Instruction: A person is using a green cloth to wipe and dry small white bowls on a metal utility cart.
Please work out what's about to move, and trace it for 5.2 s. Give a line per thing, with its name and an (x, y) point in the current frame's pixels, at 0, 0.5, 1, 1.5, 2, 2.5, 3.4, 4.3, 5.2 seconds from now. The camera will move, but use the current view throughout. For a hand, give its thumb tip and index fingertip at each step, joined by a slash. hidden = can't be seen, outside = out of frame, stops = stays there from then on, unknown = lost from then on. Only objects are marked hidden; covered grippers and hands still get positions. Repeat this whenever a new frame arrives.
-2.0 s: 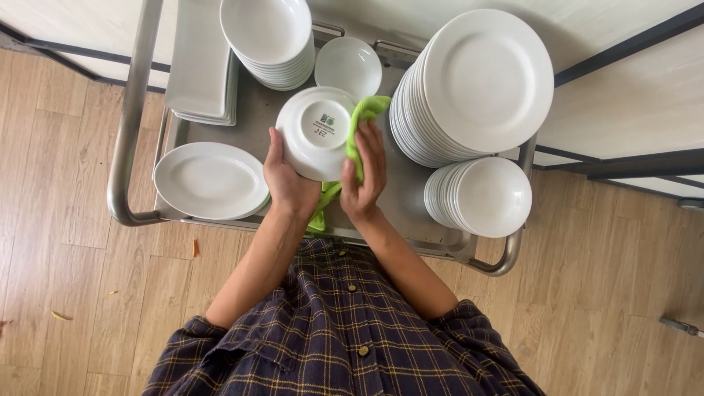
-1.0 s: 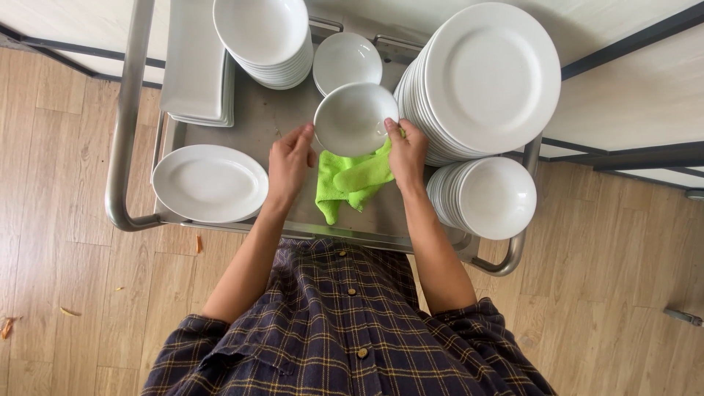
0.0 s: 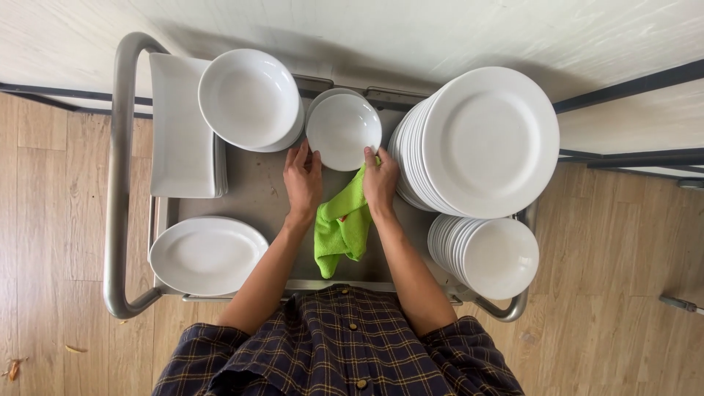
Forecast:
green cloth: (342, 222) (341, 224) (340, 233) (334, 245) (343, 252) (355, 269) (325, 298) (303, 299) (324, 254)
small white bowl: (249, 98) (249, 98) (249, 100) (261, 127) (329, 217) (335, 252) (309, 239) (299, 260) (309, 256)
left hand: (314, 153)/(306, 139) (316, 150)/(302, 138) (287, 138)/(281, 126) (282, 157)/(278, 153) (302, 228)/(315, 222) (293, 265)/(307, 261) (284, 237)/(325, 223) (265, 237)/(316, 240) (272, 229)/(322, 242)
right hand: (369, 152)/(370, 150) (367, 142)/(383, 135) (348, 178)/(355, 167) (344, 192)/(351, 178) (326, 257)/(336, 221) (367, 238)/(365, 215) (329, 293)/(326, 283) (319, 279)/(316, 290) (313, 257)/(296, 235)

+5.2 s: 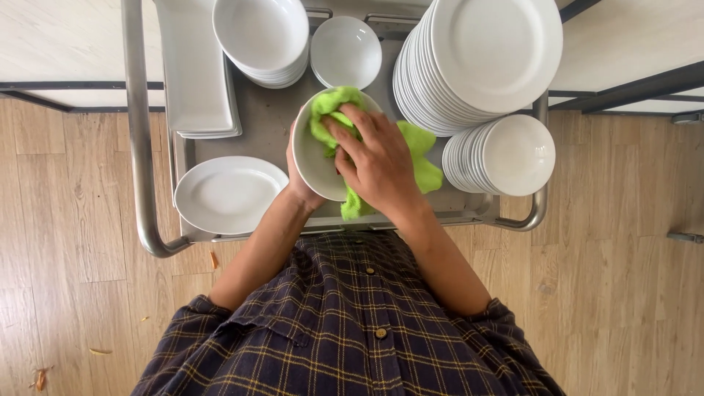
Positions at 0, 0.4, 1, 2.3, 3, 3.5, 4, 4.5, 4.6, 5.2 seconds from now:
green cloth: (350, 137) (342, 202) (338, 201) (327, 167) (351, 149) (323, 182) (297, 166) (339, 168) (330, 146) (302, 157)
small white bowl: (336, 145) (319, 139) (316, 140) (314, 170) (314, 140) (305, 139) (299, 138) (332, 129) (317, 113) (313, 130)
left hand: (298, 114)/(347, 126) (290, 110)/(337, 125) (291, 108)/(338, 122) (285, 128)/(333, 138) (253, 111)/(317, 119) (262, 108)/(322, 104) (279, 112)/(304, 80) (342, 154)/(326, 74) (323, 111)/(309, 69) (298, 164)/(309, 102)
right hand: (340, 144)/(321, 118) (338, 191)/(333, 190) (326, 180)/(335, 192) (308, 119)/(325, 101) (364, 128)/(369, 131) (323, 190)/(322, 176) (291, 145)/(301, 104) (349, 108)/(337, 100) (343, 119)/(343, 90) (289, 172)/(292, 112)

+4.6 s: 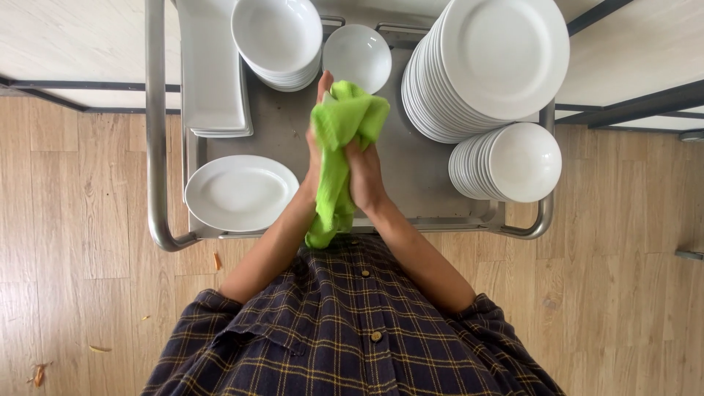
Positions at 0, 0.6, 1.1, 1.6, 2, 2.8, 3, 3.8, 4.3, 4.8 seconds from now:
green cloth: (341, 148) (316, 157) (344, 146) (310, 156) (336, 147) (364, 166) (367, 163) (345, 159) (372, 168) (365, 151)
small white bowl: (330, 116) (326, 133) (323, 147) (316, 146) (311, 146) (340, 118) (365, 117) (348, 112) (350, 105) (359, 84)
left hand: (337, 114)/(324, 74) (309, 165)/(323, 105) (292, 113)/(348, 74) (333, 130)/(320, 124) (282, 149)/(288, 84) (318, 101)/(313, 89) (324, 119)/(325, 101) (308, 120)/(306, 106) (314, 111)/(313, 102) (327, 90)/(325, 83)
right hand: (356, 122)/(356, 95) (302, 171)/(308, 113) (344, 163)/(356, 118) (307, 164)/(297, 117) (347, 151)/(348, 108) (362, 166)/(380, 136) (400, 132)/(399, 128) (331, 174)/(335, 149) (377, 136)/(391, 123) (381, 110)/(387, 112)

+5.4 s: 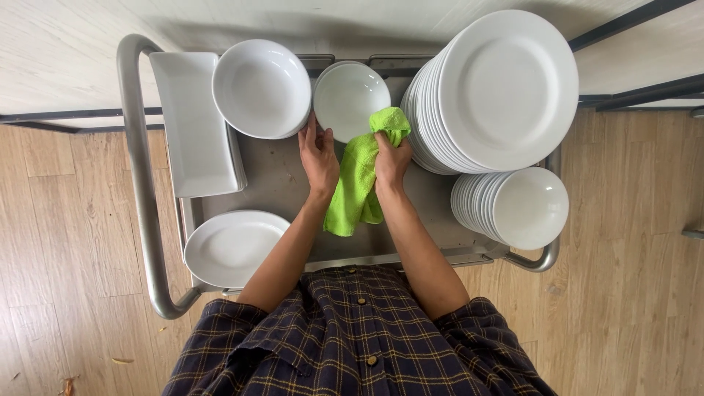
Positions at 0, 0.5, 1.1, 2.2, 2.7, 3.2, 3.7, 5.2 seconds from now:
green cloth: (361, 174) (361, 174) (359, 201) (312, 215) (366, 234) (344, 226) (324, 217) (356, 230)
small white bowl: (261, 88) (261, 88) (265, 90) (326, 209) (328, 222) (328, 230) (327, 237) (346, 232)
left hand: (325, 129)/(310, 111) (327, 131)/(313, 123) (298, 131)/(291, 121) (300, 221)/(310, 206) (275, 220)/(304, 208) (302, 211)/(341, 186) (291, 210)/(344, 208) (306, 215)/(349, 210)
right hand: (374, 131)/(378, 133) (378, 135)/(383, 130) (372, 177)/(379, 164) (314, 244)/(321, 202) (382, 200)/(364, 177) (343, 255)/(351, 233) (346, 250)/(354, 223) (344, 236)/(355, 207)

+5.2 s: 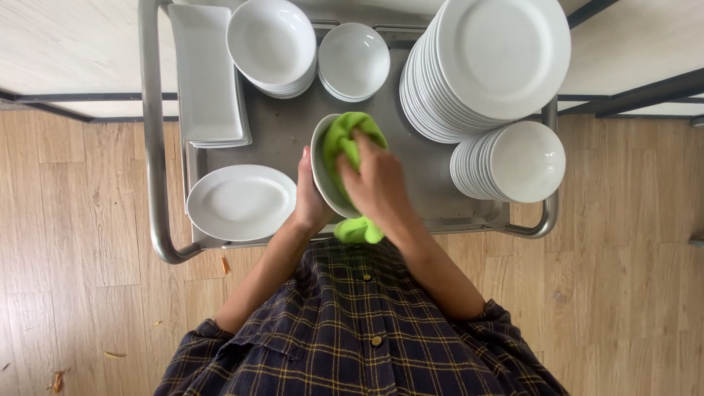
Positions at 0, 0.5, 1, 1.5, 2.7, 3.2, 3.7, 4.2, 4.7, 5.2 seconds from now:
green cloth: (352, 154) (336, 185) (357, 216) (316, 183) (294, 172) (313, 128) (371, 169) (334, 127) (399, 107) (341, 192)
small white bowl: (343, 165) (329, 164) (316, 159) (319, 152) (328, 147) (333, 172) (314, 163) (337, 177) (330, 160) (322, 158)
left hand: (304, 140)/(346, 141) (278, 141)/(325, 135) (272, 134)/(317, 129) (280, 137)/(321, 130) (294, 137)/(334, 134) (302, 133)/(341, 132) (286, 134)/(326, 135) (312, 135)/(350, 139) (301, 137)/(351, 136) (288, 156)/(317, 113)
right hand: (340, 156)/(352, 135) (342, 195)/(326, 174) (348, 200)/(357, 201) (309, 185)/(310, 171) (299, 215)/(287, 200) (323, 164)/(293, 134) (375, 137)/(390, 135) (347, 142)/(342, 107) (380, 148)/(397, 115) (342, 204)/(335, 198)

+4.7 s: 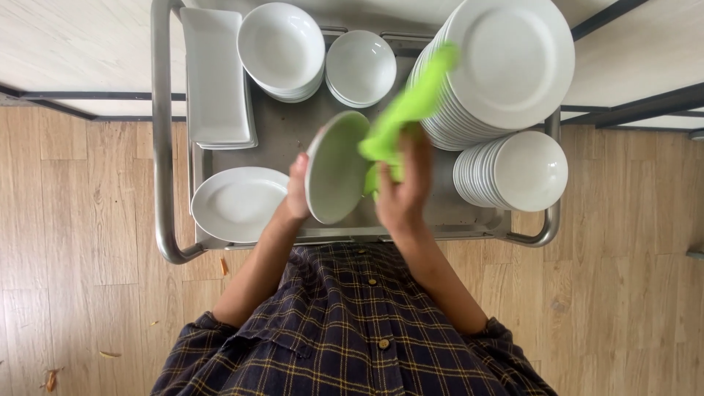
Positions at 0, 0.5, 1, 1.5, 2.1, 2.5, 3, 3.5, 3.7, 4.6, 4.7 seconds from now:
green cloth: (405, 116) (346, 197) (356, 182) (360, 215) (349, 108) (372, 168) (380, 129) (395, 117) (361, 132) (363, 185) (375, 185)
small white bowl: (337, 166) (328, 164) (341, 151) (360, 153) (350, 147) (346, 141) (347, 158) (340, 127) (343, 121) (329, 129) (344, 133)
left hand: (309, 143)/(357, 143) (294, 161)/(323, 120) (348, 165)/(331, 112) (314, 144)/(329, 131) (324, 147)/(337, 135) (309, 141)/(320, 136) (332, 153)/(339, 150) (297, 130)/(310, 122) (310, 134)/(322, 128) (278, 127)/(296, 122) (287, 127)/(311, 126)
right hand: (385, 155)/(403, 123) (346, 210)/(339, 204) (356, 189)/(336, 159) (417, 140)/(402, 140) (347, 134)/(347, 104) (402, 112)/(390, 102) (346, 119)/(338, 111) (384, 160)/(388, 130) (322, 176)/(319, 154) (381, 119)/(365, 121) (387, 114)/(375, 119)

